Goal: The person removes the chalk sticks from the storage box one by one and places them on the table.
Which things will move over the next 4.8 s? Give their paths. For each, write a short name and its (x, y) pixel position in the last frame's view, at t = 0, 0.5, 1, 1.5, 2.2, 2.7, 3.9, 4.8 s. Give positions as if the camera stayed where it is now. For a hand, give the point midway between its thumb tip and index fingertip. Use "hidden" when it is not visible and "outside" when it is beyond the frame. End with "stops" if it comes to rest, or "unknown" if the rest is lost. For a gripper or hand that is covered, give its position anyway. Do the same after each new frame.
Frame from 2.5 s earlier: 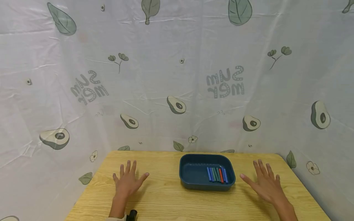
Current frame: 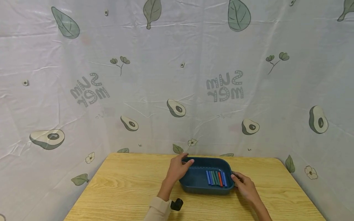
light blue chalk stick: (209, 177) (209, 177) (209, 177) (209, 177) (210, 179) (208, 178) (200, 167) (183, 162)
left hand: (194, 157) (201, 161) (208, 166) (211, 172) (213, 175) (212, 176) (204, 164) (186, 159)

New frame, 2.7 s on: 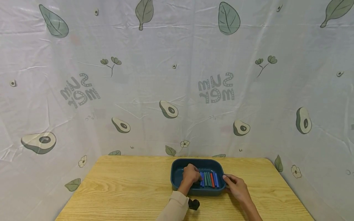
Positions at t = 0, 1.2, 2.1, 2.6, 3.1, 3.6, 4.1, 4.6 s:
light blue chalk stick: (201, 179) (193, 168) (175, 164) (166, 165) (160, 170) (157, 175) (155, 180) (153, 182)
left hand: (204, 177) (196, 165) (179, 160) (169, 162) (164, 167) (160, 172) (158, 176) (157, 177)

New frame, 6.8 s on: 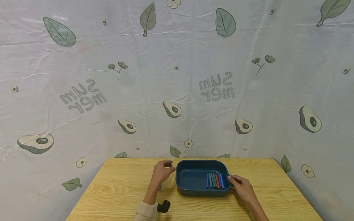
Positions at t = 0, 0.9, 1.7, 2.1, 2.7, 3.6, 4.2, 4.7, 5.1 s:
dark blue chalk stick: (207, 180) (207, 180) (207, 180) (207, 180) (208, 176) (201, 169) (193, 164) (183, 162) (173, 166)
left hand: (178, 165) (196, 163) (210, 171) (211, 174) (211, 175) (204, 167) (197, 162) (187, 160) (177, 164)

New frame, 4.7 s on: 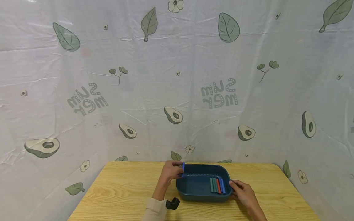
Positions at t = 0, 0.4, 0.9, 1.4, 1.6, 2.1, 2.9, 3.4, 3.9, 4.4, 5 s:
dark blue chalk stick: (183, 169) (173, 173) (162, 178) (158, 183) (157, 185) (157, 188) stops
left hand: (187, 167) (177, 171) (165, 176) (161, 181) (160, 183) (159, 185) (161, 183) (167, 174) (177, 170) (186, 168) (195, 169)

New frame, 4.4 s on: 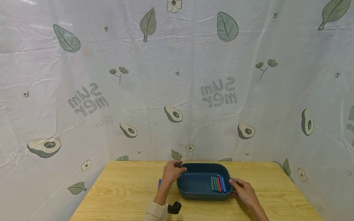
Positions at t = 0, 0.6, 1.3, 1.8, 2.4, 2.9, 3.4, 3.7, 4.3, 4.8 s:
green chalk stick: (212, 184) (212, 184) (212, 184) (212, 184) (212, 184) (212, 185) (212, 185) (213, 184) (209, 181) (204, 176)
left hand: (187, 166) (196, 166) (205, 171) (212, 176) (215, 180) (216, 182) (216, 183) (216, 183) (213, 179) (208, 174)

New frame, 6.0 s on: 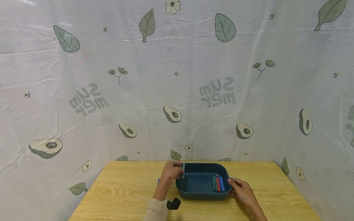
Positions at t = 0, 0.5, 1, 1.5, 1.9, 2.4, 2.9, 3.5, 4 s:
green chalk stick: (184, 170) (174, 171) (165, 174) (159, 177) (156, 182) (156, 185) stops
left hand: (187, 168) (178, 169) (168, 171) (162, 174) (159, 179) (158, 182) (159, 182) (165, 175) (176, 170)

